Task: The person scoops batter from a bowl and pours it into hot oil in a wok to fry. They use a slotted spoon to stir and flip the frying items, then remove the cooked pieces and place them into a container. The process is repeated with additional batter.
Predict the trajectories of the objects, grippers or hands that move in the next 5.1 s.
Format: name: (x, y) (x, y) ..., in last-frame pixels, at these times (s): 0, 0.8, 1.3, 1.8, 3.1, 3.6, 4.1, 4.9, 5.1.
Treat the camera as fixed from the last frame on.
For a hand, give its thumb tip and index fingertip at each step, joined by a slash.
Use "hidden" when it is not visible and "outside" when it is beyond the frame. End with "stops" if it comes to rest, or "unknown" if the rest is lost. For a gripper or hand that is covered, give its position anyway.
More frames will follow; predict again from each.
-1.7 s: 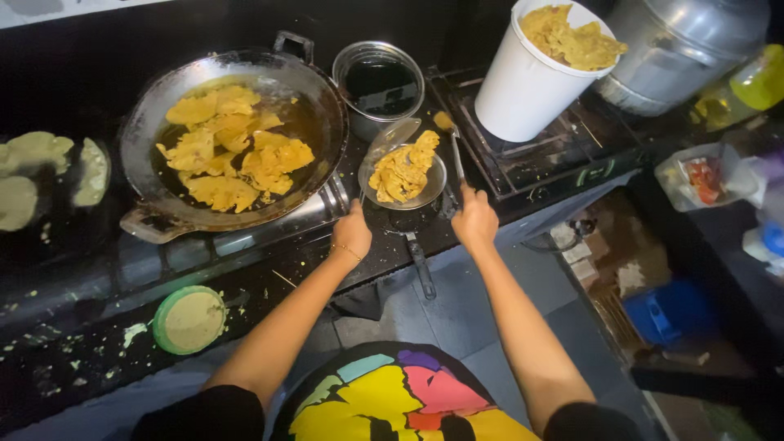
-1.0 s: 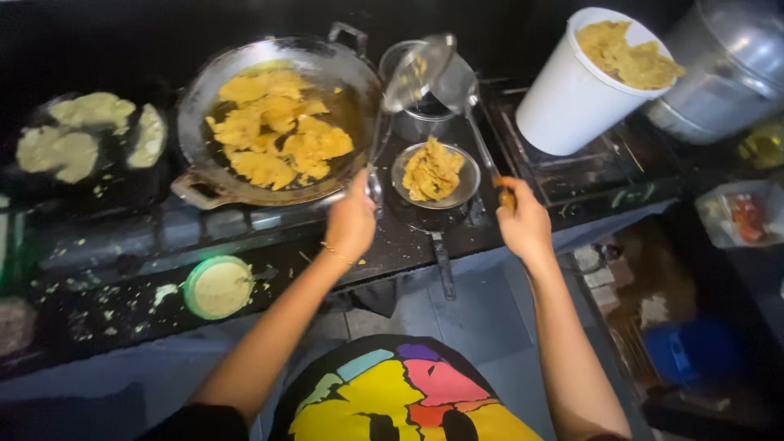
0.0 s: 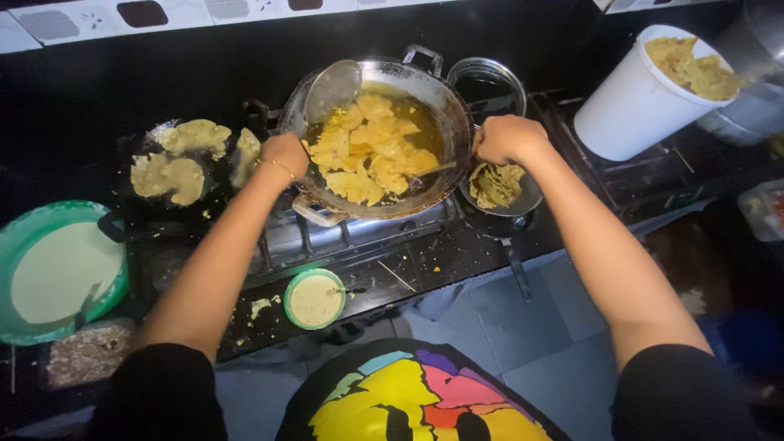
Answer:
round metal mesh strainer: (332, 92) (374, 129) (372, 112) (354, 116) (370, 118) (364, 114) (348, 98) (334, 100) (343, 109)
metal spatula with wooden handle: (439, 168) (440, 131) (440, 70) (436, 88) (443, 111) (467, 119) (425, 172) (459, 157) (461, 134)
large batch of golden fried crackers: (370, 149) (385, 137) (378, 121) (362, 121) (371, 123) (366, 118) (352, 95) (337, 93) (346, 102)
left hand: (295, 154)/(291, 147) (338, 173)/(344, 170) (346, 165)/(355, 159) (331, 170)/(335, 168) (349, 164)/(351, 159) (329, 170)/(329, 170) (323, 163)/(324, 154) (318, 166)/(317, 160) (326, 170)/(326, 168)
right hand: (486, 150)/(476, 149) (472, 145)/(472, 143) (476, 107)/(475, 96) (470, 104)/(463, 90) (466, 128)/(456, 108) (522, 145)/(525, 132) (480, 179)/(469, 172) (536, 174)/(522, 167) (539, 150)/(529, 146)

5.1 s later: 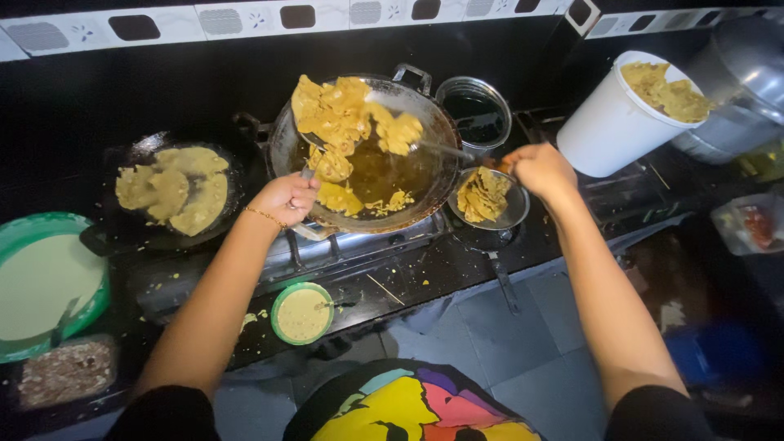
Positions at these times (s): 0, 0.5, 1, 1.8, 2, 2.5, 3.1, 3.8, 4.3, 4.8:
round metal mesh strainer: (327, 123) (346, 132) (341, 129) (326, 113) (323, 111) (308, 107) (339, 126) (337, 134) (348, 136) (357, 137)
metal spatula with wooden handle: (441, 148) (440, 130) (430, 153) (417, 202) (407, 200) (404, 182) (426, 132) (439, 132) (420, 183) (426, 192)
large batch of golden fried crackers: (333, 116) (350, 124) (343, 120) (331, 102) (326, 100) (312, 96) (346, 116) (343, 127) (353, 128) (363, 129)
left hand: (310, 182)/(309, 180) (331, 186)/(331, 184) (333, 185)/(334, 184) (306, 169)/(308, 168) (301, 173)/(303, 165) (286, 171)/(287, 163) (309, 183)/(310, 178) (308, 189)/(308, 188) (315, 197)/(318, 190) (327, 206)/(328, 196)
right hand: (515, 164)/(506, 160) (491, 175)/(487, 157) (484, 201)/(483, 185) (487, 183)/(474, 182) (459, 202)/(452, 197) (463, 205)/(460, 196) (494, 155)/(489, 144) (494, 202)/(493, 185) (458, 245)/(454, 217) (412, 285)/(409, 272)

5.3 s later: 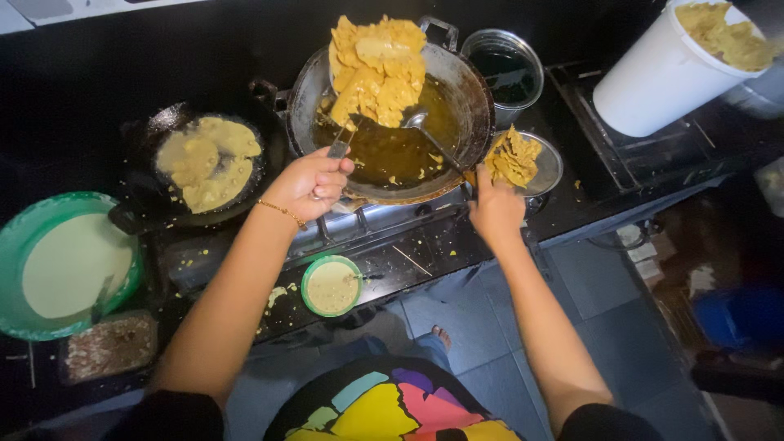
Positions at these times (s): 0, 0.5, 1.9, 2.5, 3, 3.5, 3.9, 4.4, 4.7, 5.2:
round metal mesh strainer: (371, 81) (360, 78) (358, 52) (365, 56) (381, 51) (384, 46) (394, 60) (544, 89) (547, 140) (537, 146)
metal spatula with wooden handle: (440, 147) (487, 126) (439, 133) (443, 139) (454, 135) (456, 134) (463, 140) (609, 175) (609, 199) (592, 201)
large batch of golden fried crackers: (377, 70) (365, 69) (365, 50) (373, 58) (387, 52) (390, 47) (400, 61) (555, 91) (557, 138) (546, 145)
left hand: (341, 162)/(343, 151) (335, 164)/(336, 153) (336, 166)/(343, 137) (342, 170)/(348, 147) (353, 168)/(360, 145) (355, 165)/(360, 141) (362, 167)/(371, 145) (491, 176)/(497, 162) (513, 200)/(521, 186) (504, 204)/(508, 188)
right hand: (477, 196)/(481, 167) (506, 193)/(515, 161) (467, 216)/(472, 183) (472, 219)/(477, 187) (483, 218)/(487, 187) (485, 217)/(490, 185) (494, 219)/(498, 187) (619, 259)/(633, 227) (618, 264)/(627, 238) (601, 262)/(607, 238)

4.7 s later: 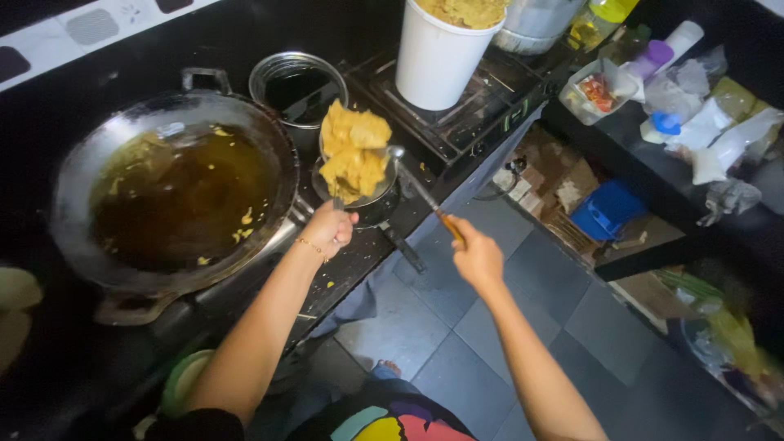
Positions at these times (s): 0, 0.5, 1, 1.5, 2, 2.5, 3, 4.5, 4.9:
round metal mesh strainer: (352, 152) (355, 157) (357, 153) (346, 131) (354, 120) (361, 127) (353, 126) (367, 117) (363, 110)
metal spatula with wooden handle: (420, 189) (417, 191) (424, 194) (421, 197) (404, 173) (418, 188) (424, 190) (391, 182) (395, 181)
left hand: (348, 220)/(351, 203) (348, 224)/(348, 206) (339, 224)/(340, 202) (345, 220)/(333, 198) (348, 214)/(336, 186) (346, 207)/(338, 178) (349, 213)/(336, 192) (359, 221)/(357, 210) (360, 224)/(359, 213)
right hand: (454, 242)/(452, 216) (449, 242)/(446, 218) (453, 244)/(449, 220) (450, 244)/(447, 220) (444, 234)/(434, 206) (450, 242)/(442, 218) (455, 246)/(448, 219) (384, 229)/(387, 225) (386, 230)/(394, 224)

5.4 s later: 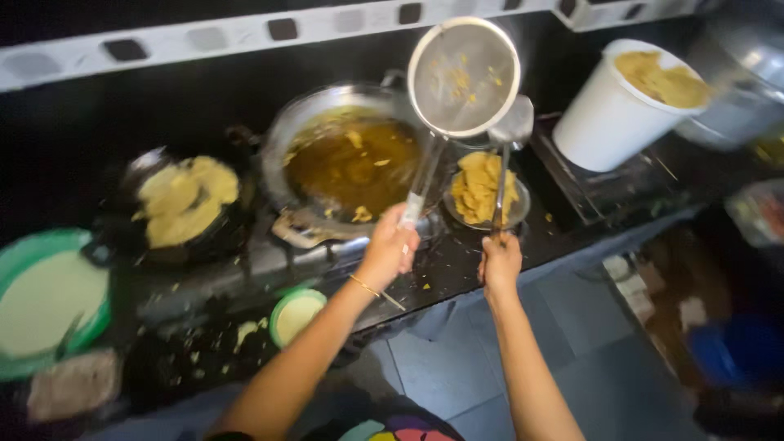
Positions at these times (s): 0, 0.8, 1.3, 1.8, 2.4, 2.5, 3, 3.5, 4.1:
round metal mesh strainer: (463, 80) (36, 175) (73, 197) (124, 211) (124, 194) (126, 194) (258, 155) (314, 127) (302, 105)
metal spatula with wooden handle: (503, 175) (187, 165) (184, 215) (181, 233) (176, 206) (185, 204) (328, 185) (394, 176) (384, 189)
batch of pale half-fried crackers: (186, 198) (186, 198) (202, 200) (209, 196) (187, 177) (187, 176) (296, 146) (344, 166) (344, 159)
left hand: (410, 228)/(412, 209) (94, 282)/(59, 256) (99, 280)/(85, 266) (111, 265)/(112, 271) (116, 256)/(120, 247) (117, 253)/(121, 245) (233, 215)/(241, 216) (282, 204)/(277, 181) (291, 209)/(279, 179)
right hand: (486, 241)/(491, 238) (250, 196)/(247, 185) (242, 195)/(244, 189) (252, 232)/(255, 219) (250, 228)/(246, 210) (256, 224)/(253, 206) (386, 210)/(385, 193) (434, 233)/(426, 207) (429, 238)/(427, 216)

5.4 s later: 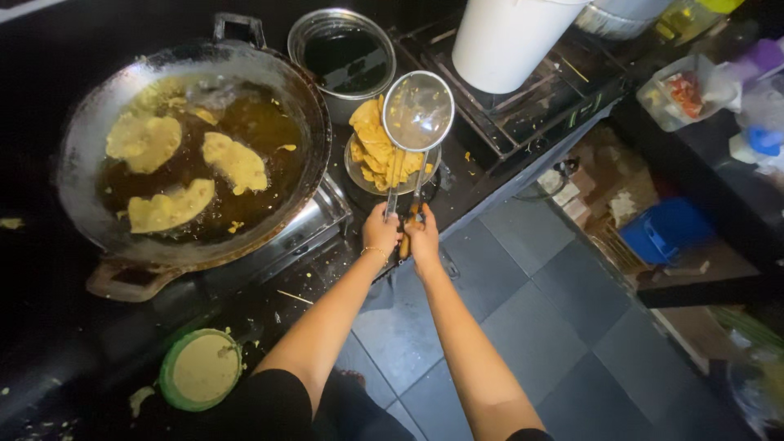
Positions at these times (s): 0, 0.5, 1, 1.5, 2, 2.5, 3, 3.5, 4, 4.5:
round metal mesh strainer: (418, 113) (421, 118) (406, 100) stops
metal spatula with wooden handle: (420, 181) (420, 192) (397, 185) stops
small green batter bowl: (201, 369) (201, 369) (201, 369) (201, 369) (201, 369) (188, 345) (151, 371) outside outside outside
small metal spoon: (238, 345) (238, 345) (238, 345) (238, 345) (220, 323) (142, 370) (146, 385) (35, 428) outside outside
left hand: (395, 216)/(392, 204) (393, 236)/(383, 218) (380, 249)/(369, 228) (304, 299)/(299, 279) (175, 360)/(141, 352) (197, 366)/(194, 335) (167, 388)/(158, 347) outside outside outside
right hand: (407, 228)/(423, 203) (413, 224)/(415, 215) (431, 258)/(408, 252) (336, 278)/(322, 279) (241, 307)/(248, 311) (175, 360)/(170, 351) (193, 365)/(186, 361) (100, 363)/(93, 365) outside outside

